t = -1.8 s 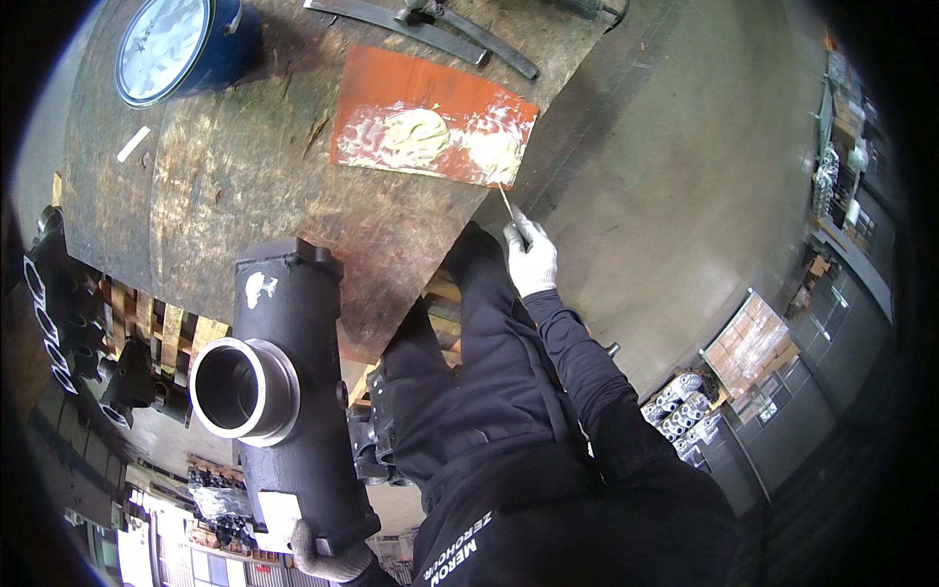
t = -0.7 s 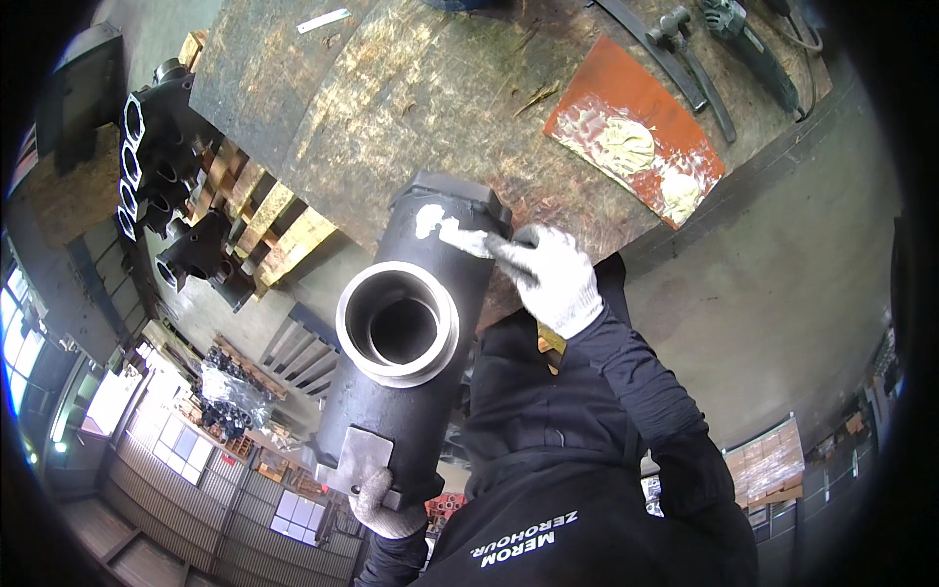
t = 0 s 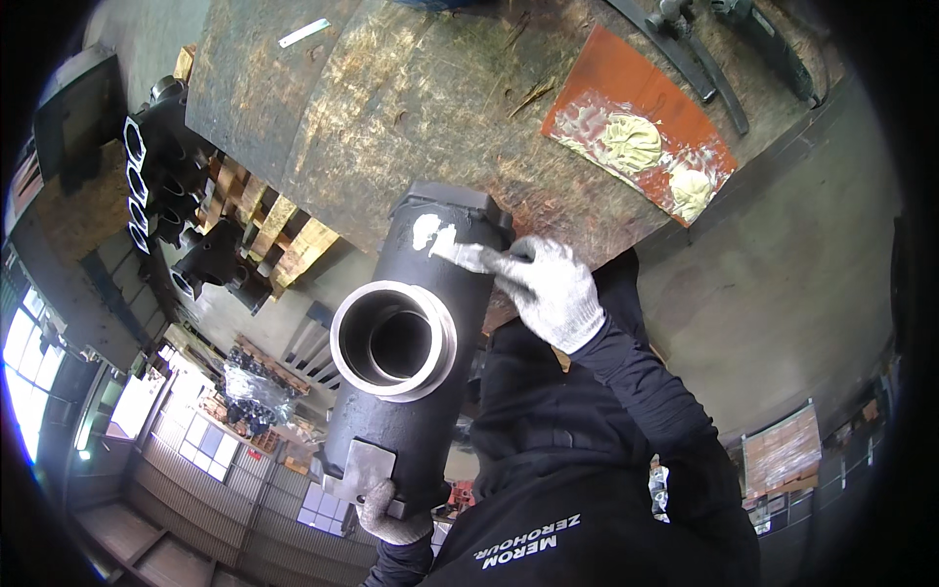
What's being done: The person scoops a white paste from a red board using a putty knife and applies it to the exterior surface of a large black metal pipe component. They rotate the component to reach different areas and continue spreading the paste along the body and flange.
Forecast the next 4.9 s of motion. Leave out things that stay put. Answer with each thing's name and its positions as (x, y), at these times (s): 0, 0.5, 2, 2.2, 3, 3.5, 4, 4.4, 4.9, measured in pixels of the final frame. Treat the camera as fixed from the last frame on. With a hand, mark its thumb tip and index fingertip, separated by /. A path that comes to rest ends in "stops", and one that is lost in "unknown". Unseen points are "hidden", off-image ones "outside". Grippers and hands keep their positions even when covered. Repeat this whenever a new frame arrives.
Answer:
large black metal pipe component: (412, 352) (410, 352) (409, 364) (408, 375) (417, 383) (428, 349) (432, 367) (392, 395) (368, 396)
putty knife: (481, 260) (471, 266) (549, 251) (568, 294) (700, 257) (673, 231) (660, 263) (483, 371) (434, 388)
left hand: (415, 488)/(376, 484) (411, 491)/(389, 493) (407, 470)/(395, 458) (427, 461)/(403, 450) (376, 443)/(374, 409) (334, 422)/(342, 390) (356, 436)/(371, 408) (389, 446)/(373, 414) (406, 442)/(376, 403)
right hand: (504, 279)/(482, 253) (500, 290)/(478, 261) (558, 280)/(568, 252) (576, 328)/(580, 294) (688, 278)/(704, 255) (664, 257)/(675, 238) (669, 268)/(656, 244) (524, 402)/(501, 372) (472, 409)/(431, 387)

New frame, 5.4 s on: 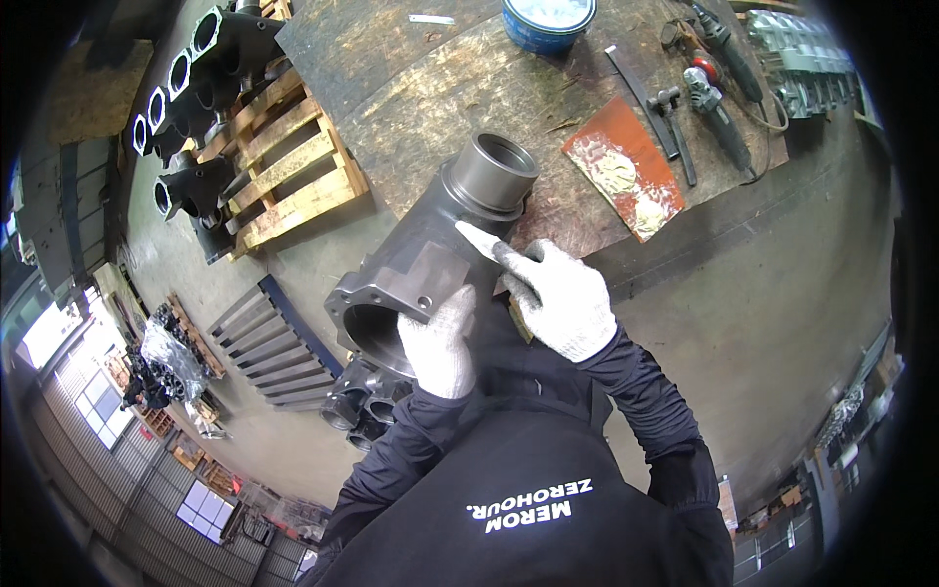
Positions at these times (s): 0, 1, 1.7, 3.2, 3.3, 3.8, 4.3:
large black metal pipe component: (437, 247) (432, 251) (431, 256) (421, 270) (421, 273) (447, 284) (454, 265)
putty knife: (494, 249) (506, 248) (513, 263) (559, 219) (552, 166) (502, 135) (597, 244)
left hand: (466, 292)/(435, 263) (463, 300)/(431, 273) (453, 314)/(435, 287) (375, 306)/(406, 273) (348, 308)/(378, 271) (383, 337)/(395, 293) (360, 336)/(365, 332)
right hand: (517, 280)/(502, 244) (541, 286)/(515, 255) (537, 297)/(520, 269) (551, 267)/(580, 233) (539, 216)/(567, 187) (503, 169)/(513, 152) (579, 268)/(578, 257)

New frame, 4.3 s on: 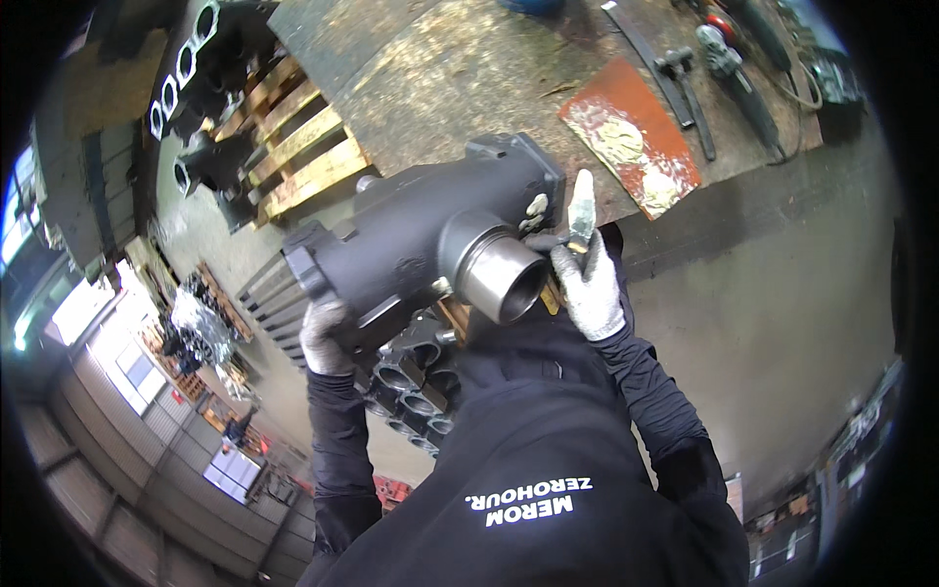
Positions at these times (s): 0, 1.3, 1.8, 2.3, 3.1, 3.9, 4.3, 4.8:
large black metal pipe component: (425, 239) (396, 209) (396, 208) (401, 206) (400, 211) (403, 201) (396, 198) (391, 200)
putty knife: (581, 220) (545, 186) (567, 189) (589, 191) (633, 213) (567, 139) (636, 213) (634, 230)
left hand: (328, 309)/(334, 306) (283, 210)/(291, 204) (287, 201)/(295, 200) (285, 217)/(278, 189) (276, 196)/(283, 190) (276, 198)/(289, 193) (271, 220)/(265, 198) (250, 198)/(257, 192)
right hand: (558, 247)/(561, 234) (535, 211)/(538, 202) (558, 216)/(563, 206) (581, 219)/(596, 202) (625, 232)/(642, 211) (550, 154)/(564, 151) (627, 225)/(644, 204) (628, 244)/(639, 227)

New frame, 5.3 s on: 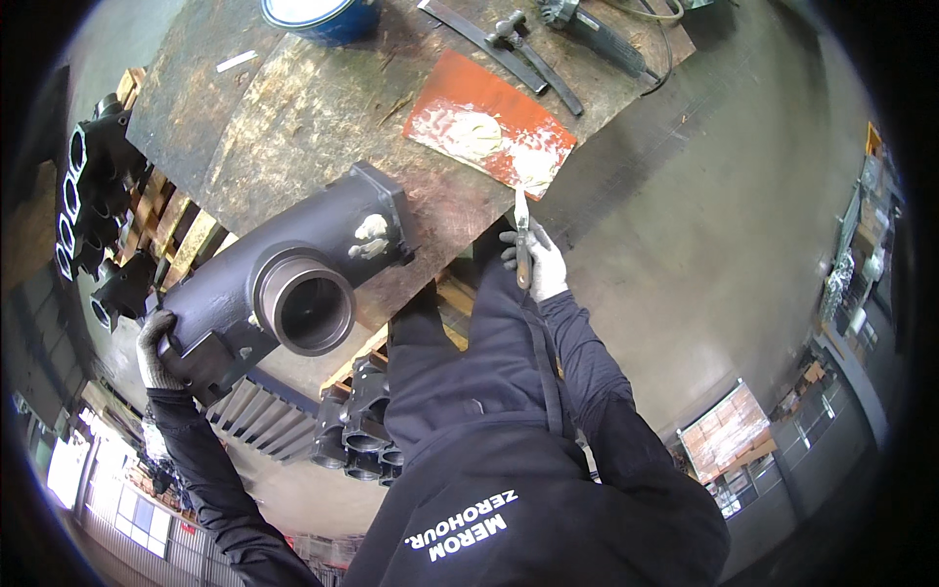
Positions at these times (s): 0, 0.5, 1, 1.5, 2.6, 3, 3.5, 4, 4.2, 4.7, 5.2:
large black metal pipe component: (286, 279) (273, 287) (259, 299) (265, 292) (275, 286) (293, 291) (307, 301) (304, 314) (309, 314) (315, 318) (316, 305)
putty knife: (522, 233) (333, 203) (260, 255) (263, 234) (414, 163) (441, 177) (468, 236) (454, 183) (460, 184) (456, 169) (549, 203)
left hand: (157, 327)/(161, 319) (179, 306)/(184, 297) (176, 301)/(186, 296) (178, 308)/(186, 300) (166, 292)/(174, 287) (176, 316)/(189, 309) (213, 369)/(216, 358) (206, 359)/(226, 361) (212, 361)/(233, 363) (219, 362)/(229, 351) (199, 368)/(213, 358)
right hand: (528, 231)/(520, 216) (374, 217)/(335, 197) (294, 232)/(255, 254) (303, 207)/(258, 235) (399, 195)/(418, 176) (418, 209)/(436, 200) (450, 272)/(462, 246) (439, 212)/(450, 202) (448, 216)/(459, 203) (439, 199)/(452, 191) (548, 223)/(555, 201)

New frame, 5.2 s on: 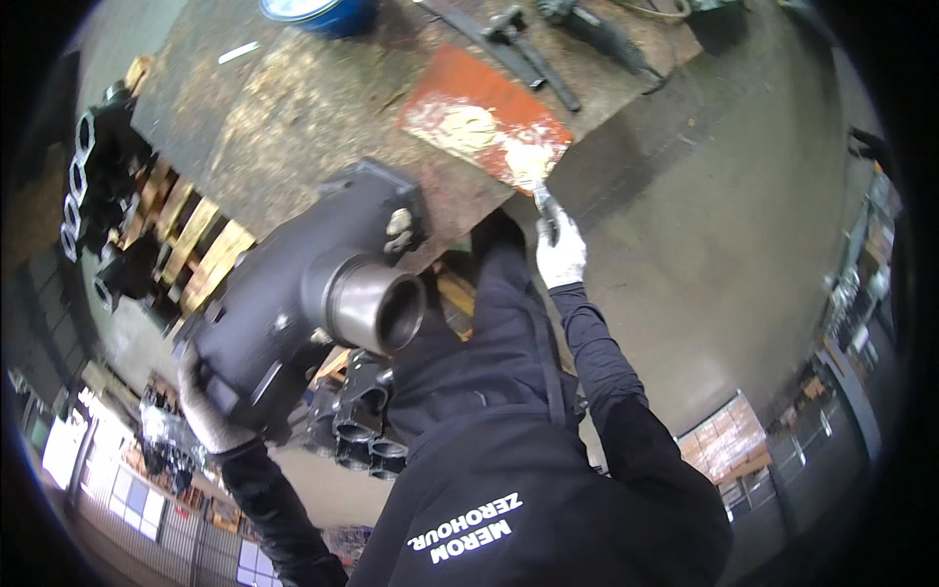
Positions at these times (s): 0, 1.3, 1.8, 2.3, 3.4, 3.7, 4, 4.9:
large black metal pipe component: (301, 291) (300, 304) (290, 340) (285, 348) (286, 350) (285, 345) stops
putty knife: (543, 200) (471, 211) (279, 322) (272, 330) (273, 337) (282, 321) (280, 314) (278, 325)
left hand: (186, 345)/(200, 336) (220, 363)/(221, 347) (224, 369)/(239, 350) (232, 376)/(244, 360) (238, 377)/(251, 358) (238, 374)/(248, 355) stops
right hand: (541, 219)/(550, 198) (487, 235)/(471, 212) (311, 319)/(283, 312) (304, 319)/(275, 319) (312, 326)/(275, 328) (323, 298)/(282, 314) (326, 287)/(279, 309) (311, 317)/(286, 315)

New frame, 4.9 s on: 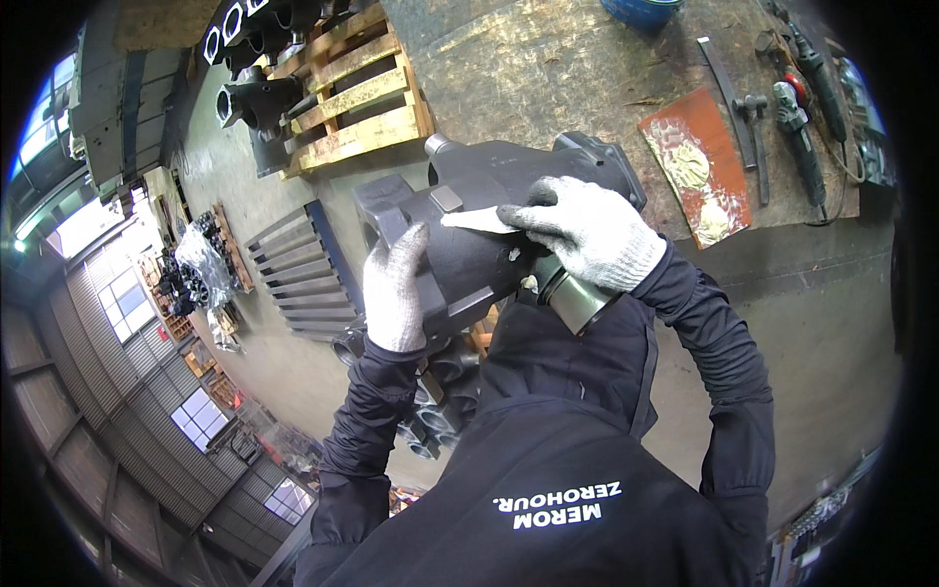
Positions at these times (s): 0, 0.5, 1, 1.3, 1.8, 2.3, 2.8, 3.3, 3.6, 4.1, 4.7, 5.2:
large black metal pipe component: (484, 238) (486, 233) (494, 235) (496, 225) (499, 223) (499, 223) (499, 225) (500, 223) (499, 229) stops
putty knife: (494, 220) (497, 213) (517, 219) (505, 243) (504, 232) (507, 223) (526, 210) (500, 226) (520, 214) (498, 222) (525, 211) (499, 219)
right hand: (536, 233)/(508, 216) (541, 223)/(511, 209) (561, 234)/(526, 213) (551, 257)/(508, 238) (552, 235)/(504, 227) (559, 222)/(515, 212) (574, 220)/(529, 202) (547, 226)/(502, 222) (555, 215)/(525, 204) (543, 223)/(505, 217) (577, 217)/(530, 203) (544, 215)/(503, 209)

